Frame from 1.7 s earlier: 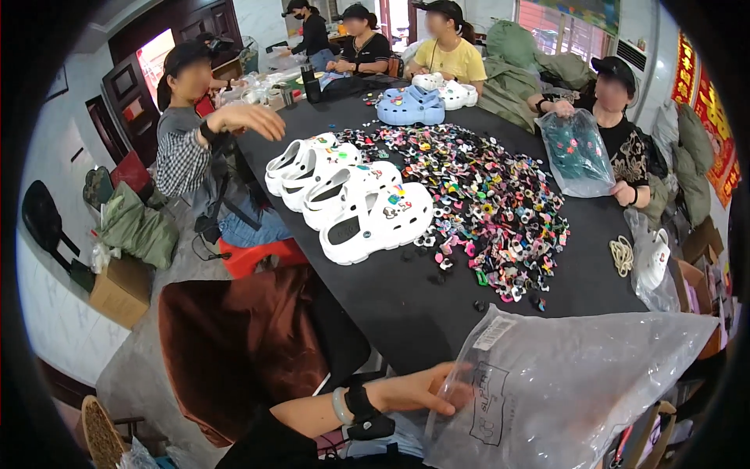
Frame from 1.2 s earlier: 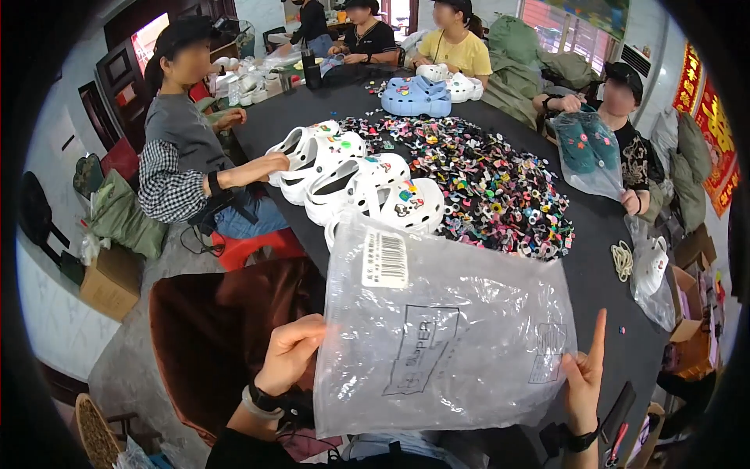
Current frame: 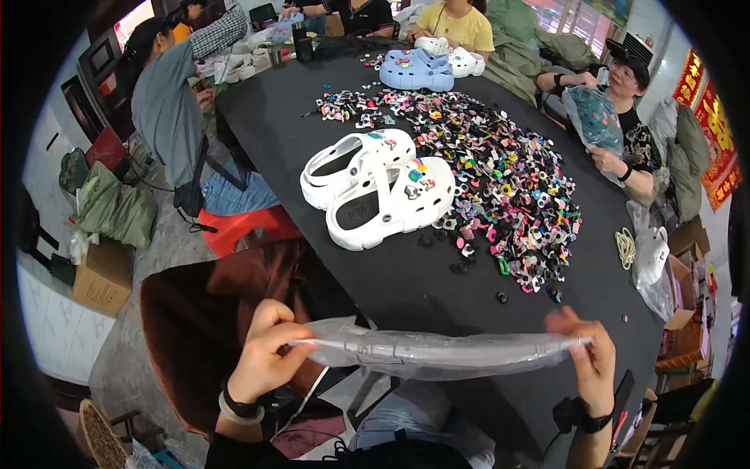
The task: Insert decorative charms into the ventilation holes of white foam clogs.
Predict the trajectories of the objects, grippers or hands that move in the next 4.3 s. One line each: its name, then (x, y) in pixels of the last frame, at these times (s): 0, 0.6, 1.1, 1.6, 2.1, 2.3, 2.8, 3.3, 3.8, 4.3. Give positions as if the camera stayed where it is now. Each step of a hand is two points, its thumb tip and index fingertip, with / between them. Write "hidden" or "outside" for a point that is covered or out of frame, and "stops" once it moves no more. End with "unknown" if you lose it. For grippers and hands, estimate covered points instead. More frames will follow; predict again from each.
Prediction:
empty clear plastic slipper bag: (436, 352) (419, 363) (364, 305) (318, 226) (336, 230) (345, 232) (372, 210) (370, 214) hidden hidden
left hand: (309, 345)/(306, 337) (376, 365)/(383, 334) (307, 300)/(348, 291) (305, 205)/(304, 193) (353, 233)/(366, 208) (349, 209)/(367, 196) (385, 165)/(394, 153) (398, 219)/(400, 178) (364, 187)/(353, 150) (448, 299)/(471, 258)
right hand: (565, 347)/(565, 338) (485, 298)/(474, 288) (387, 376)/(348, 352) (392, 384)/(367, 343) (461, 397)/(452, 362) (464, 401)/(456, 368) (469, 414)/(461, 387) (488, 420)/(479, 399) (513, 422)/(506, 404) (570, 435)/(574, 421)

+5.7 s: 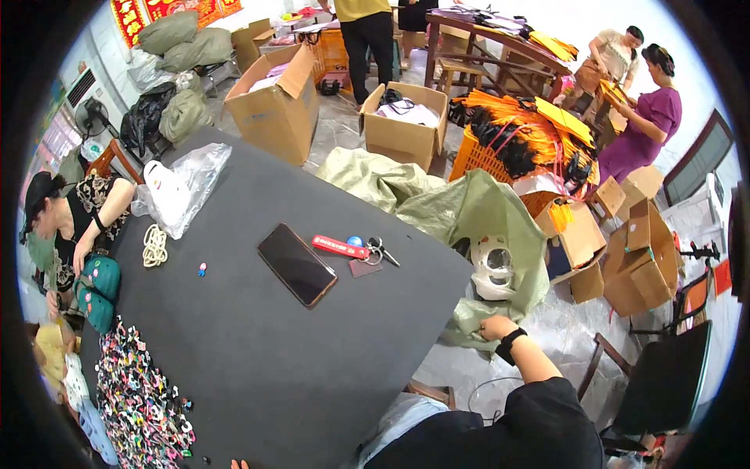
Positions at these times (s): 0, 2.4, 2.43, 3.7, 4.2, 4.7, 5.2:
pair of white clogs in a clear bag: (492, 267) (229, 413) (230, 415) (239, 421) (230, 426) (225, 426) (234, 431)
left hand: outside/(243, 463) outside outside outside outside outside outside
right hand: (481, 333)/(481, 328) (341, 448)/(342, 451) (345, 452)/(349, 456) (398, 365)/(397, 334) outside outside (377, 387)/(395, 389)

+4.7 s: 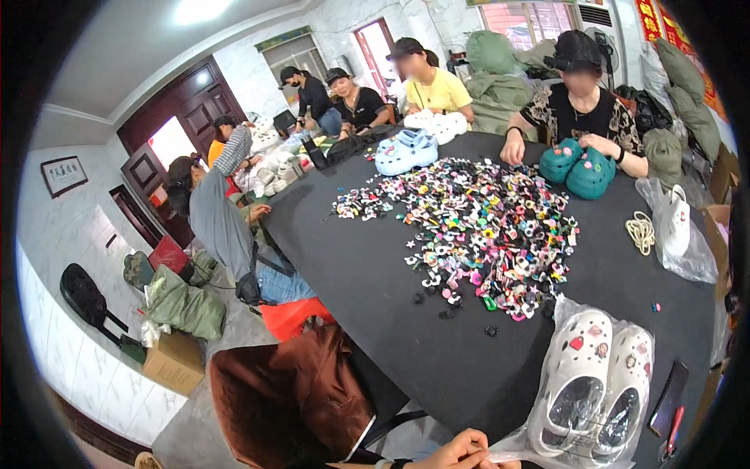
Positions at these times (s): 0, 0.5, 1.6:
pair of white clogs in a clear bag: (589, 387) (579, 392) (556, 382)
left hand: (480, 456)/(482, 446) (467, 426)/(464, 415) (461, 423)/(472, 418)
right hand: (482, 461)/(477, 468) outside outside/(544, 468)

